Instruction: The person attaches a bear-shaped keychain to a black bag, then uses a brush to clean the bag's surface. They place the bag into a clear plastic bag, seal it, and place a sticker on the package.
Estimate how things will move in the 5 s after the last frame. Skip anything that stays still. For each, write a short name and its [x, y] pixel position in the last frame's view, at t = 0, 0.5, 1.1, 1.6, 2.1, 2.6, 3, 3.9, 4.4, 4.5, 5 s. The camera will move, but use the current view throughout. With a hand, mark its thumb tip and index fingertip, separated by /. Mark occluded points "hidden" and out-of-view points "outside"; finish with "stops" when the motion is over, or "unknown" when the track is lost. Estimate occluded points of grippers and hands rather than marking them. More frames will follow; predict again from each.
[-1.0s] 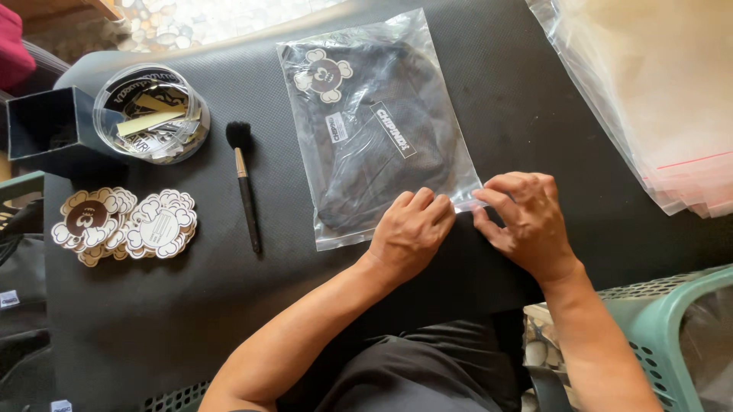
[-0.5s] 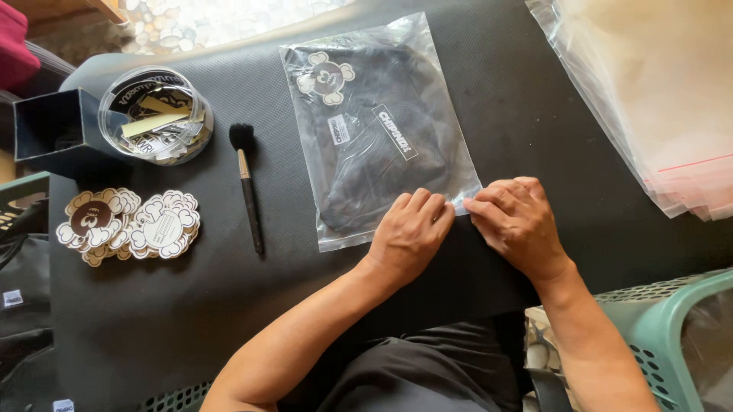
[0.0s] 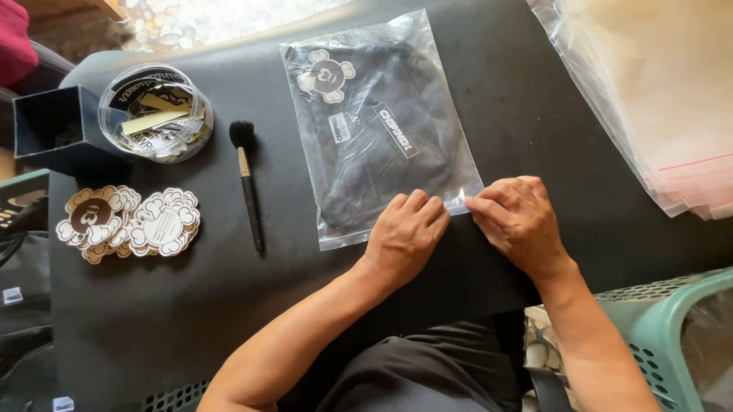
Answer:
left hand: [440, 210]/[437, 220] [434, 207]/[433, 214] [431, 209]/[429, 219] [433, 208]/[431, 211] [432, 209]/[428, 214] [425, 210]/[426, 215] [428, 210]/[425, 220] [409, 213]/[408, 220] stops

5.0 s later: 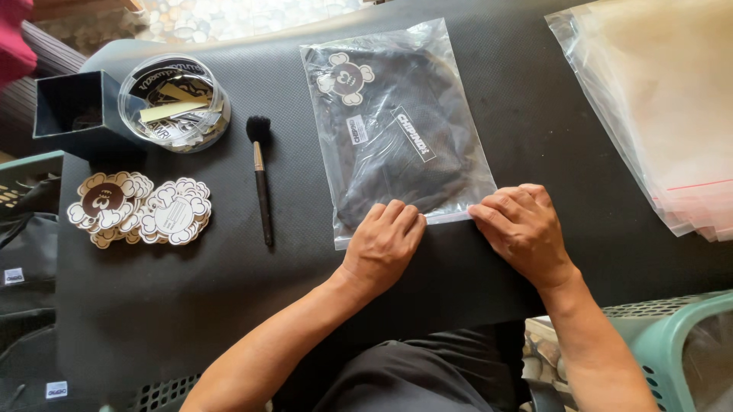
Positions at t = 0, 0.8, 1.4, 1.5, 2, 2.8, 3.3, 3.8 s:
left hand: [419, 217]/[414, 224] [341, 238]/[324, 223] [337, 238]/[332, 217] [337, 238]/[332, 217] [337, 240]/[330, 215] [343, 239]/[336, 241] [341, 238]/[335, 246] [332, 241]/[323, 219]
right hand: [473, 208]/[473, 211] [520, 204]/[521, 186] [496, 203]/[497, 192] [494, 203]/[497, 196] [497, 207]/[503, 189] [496, 208]/[501, 188] [495, 211]/[495, 191] [496, 214]/[493, 205]

